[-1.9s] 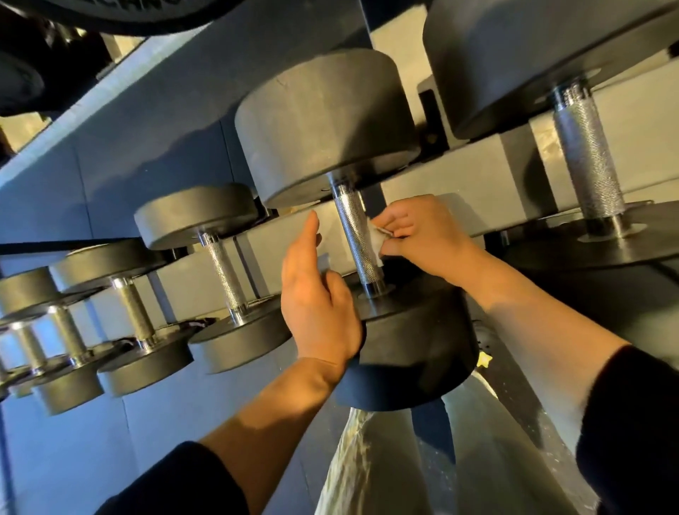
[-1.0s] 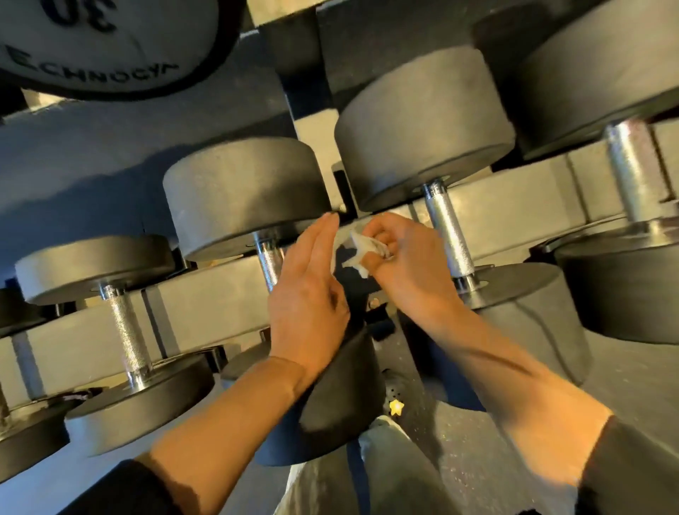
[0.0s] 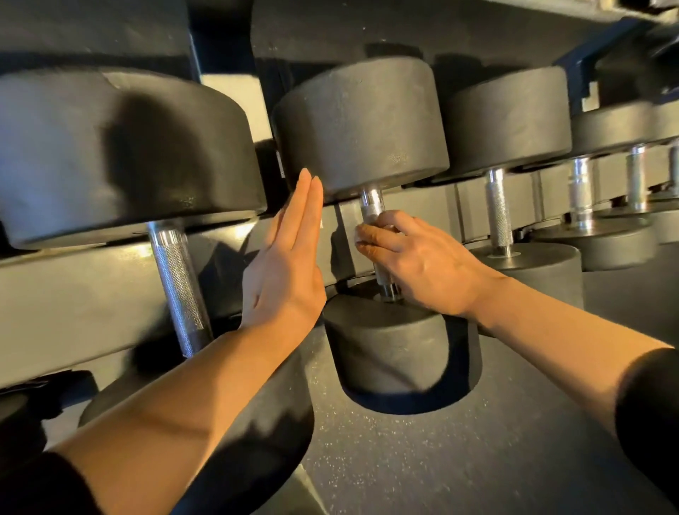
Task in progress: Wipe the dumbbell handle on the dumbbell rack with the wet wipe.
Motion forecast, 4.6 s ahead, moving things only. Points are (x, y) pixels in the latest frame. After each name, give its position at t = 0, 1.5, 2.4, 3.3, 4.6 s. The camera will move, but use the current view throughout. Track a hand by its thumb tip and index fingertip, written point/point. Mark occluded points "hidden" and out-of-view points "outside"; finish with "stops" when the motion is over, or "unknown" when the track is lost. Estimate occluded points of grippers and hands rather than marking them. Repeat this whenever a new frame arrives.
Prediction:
small white wet wipe: (363, 236) (395, 229) (386, 222) (427, 237) (497, 250)
left hand: (307, 253)/(310, 174) (382, 270)/(369, 206) (388, 270)/(379, 214) (399, 262)/(402, 215) (450, 219)/(479, 155)
right hand: (392, 270)/(365, 247) (393, 244)/(394, 229) (387, 239)/(384, 219) (419, 244)/(429, 230) (500, 247)/(495, 249)

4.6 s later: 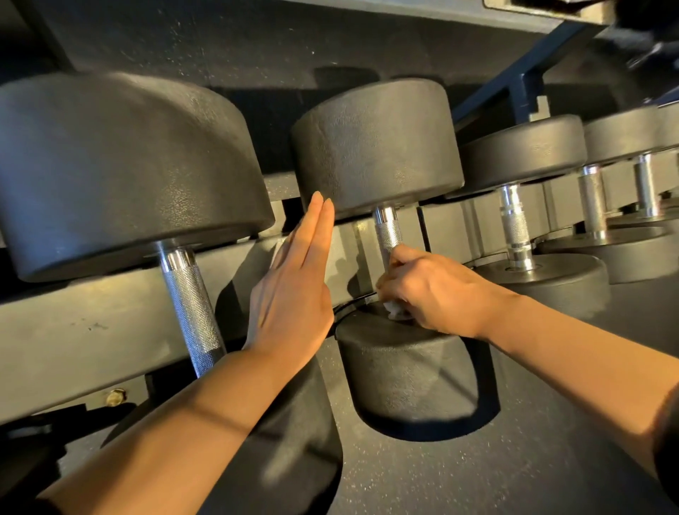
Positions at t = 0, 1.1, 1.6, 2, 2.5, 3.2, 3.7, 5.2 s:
small white wet wipe: (396, 309) (396, 290) (405, 244) (411, 279) (413, 222) (420, 290) (470, 224) (494, 221)
left hand: (314, 277)/(327, 197) (320, 265)/(331, 195) (382, 284)/(369, 209) (408, 290)/(402, 222) (418, 296)/(399, 235) (422, 292)/(404, 241) (473, 255)/(480, 212) (481, 232)/(498, 164)
right hand: (400, 305)/(393, 308) (417, 291)/(393, 283) (408, 261)/(406, 247) (416, 277)/(411, 276) (404, 232)/(411, 212) (416, 302)/(420, 281) (473, 223)/(471, 222) (523, 231)/(496, 225)

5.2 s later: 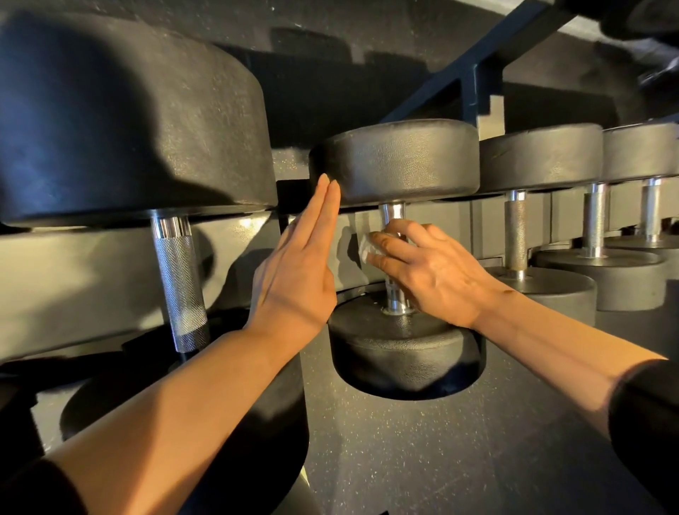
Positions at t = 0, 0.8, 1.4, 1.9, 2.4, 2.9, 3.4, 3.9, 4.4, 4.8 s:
small white wet wipe: (368, 246) (395, 238) (411, 225) (417, 241) (406, 251) (420, 255) (425, 271) (510, 224) (507, 199) (513, 274)
left hand: (326, 264)/(334, 176) (320, 253)/(322, 192) (393, 290)/(399, 222) (412, 285)/(420, 219) (399, 284)/(405, 228) (413, 283)/(396, 232) (402, 285)/(405, 233) (475, 243)/(483, 202) (476, 239)/(511, 176) (475, 241)/(507, 182)
right hand: (397, 267)/(373, 252) (419, 259)/(404, 248) (418, 235)/(408, 216) (420, 249)/(416, 231) (403, 264)/(406, 252) (418, 270)/(420, 265) (421, 278)/(430, 276) (522, 241)/(518, 222) (527, 225)/(504, 216) (528, 274)/(509, 274)

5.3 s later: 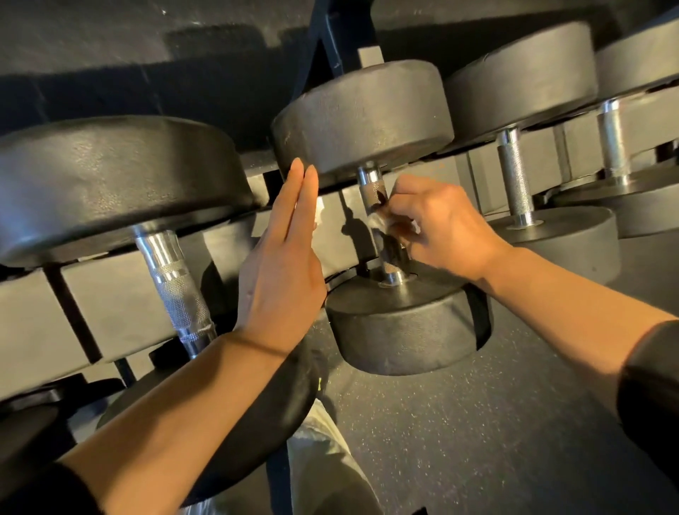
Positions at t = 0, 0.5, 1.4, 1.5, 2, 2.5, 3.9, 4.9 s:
small white wet wipe: (380, 220) (363, 195) (390, 223) (400, 238) (398, 186) (386, 220) (493, 143) (512, 154)
left hand: (304, 250)/(308, 169) (309, 245)/(311, 168) (378, 250)/(377, 207) (399, 242)/(379, 197) (405, 242)/(384, 193) (401, 245)/(386, 216) (479, 182)/(500, 105) (479, 191)/(487, 116)
right hand: (396, 234)/(391, 230) (388, 195)/(378, 196) (396, 233)/(393, 218) (402, 249)/(398, 236) (398, 183)/(394, 178) (387, 222)/(387, 217) (518, 156)/(494, 151) (536, 157)/(514, 149)

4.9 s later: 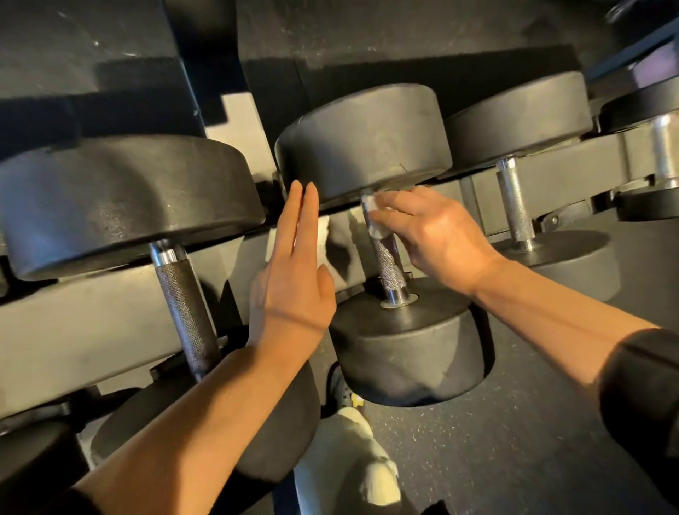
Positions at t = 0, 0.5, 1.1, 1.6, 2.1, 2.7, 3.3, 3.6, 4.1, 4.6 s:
small white wet wipe: (376, 221) (387, 287) (412, 280) (396, 212) (399, 244) (457, 210) (488, 178) (505, 195) (523, 185) (518, 239)
left hand: (323, 268)/(312, 185) (358, 276)/(330, 202) (385, 279)/(367, 217) (384, 279)/(369, 219) (385, 277)/(375, 222) (465, 244)/(477, 183) (467, 217)/(470, 153) (474, 222)/(480, 151) (472, 223)/(472, 161) (502, 232)/(501, 165)
right hand: (403, 226)/(378, 216) (407, 287)/(381, 289) (406, 285)/(403, 279) (390, 231)/(397, 214) (398, 261)/(392, 237) (453, 205)/(443, 199) (513, 196)/(495, 203) (525, 219)/(507, 214) (541, 188)/(520, 186) (532, 238)/(517, 239)

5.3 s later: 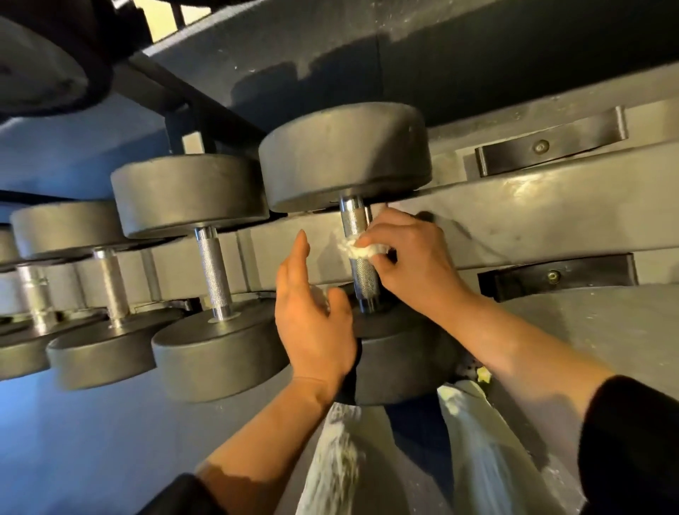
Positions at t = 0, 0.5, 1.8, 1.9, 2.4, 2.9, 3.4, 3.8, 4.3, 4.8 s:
small white wet wipe: (362, 248) (386, 212) (375, 254) (373, 274) (457, 251) outside outside outside outside outside
left hand: (328, 289)/(301, 233) (336, 283)/(315, 232) (333, 288)/(320, 241) (333, 286)/(320, 239) (395, 261)/(366, 194) outside outside outside outside outside
right hand: (374, 254)/(359, 245) (394, 218)/(386, 205) (369, 255)/(368, 248) (374, 280)/(372, 274) (464, 263)/(458, 247) outside outside outside outside outside

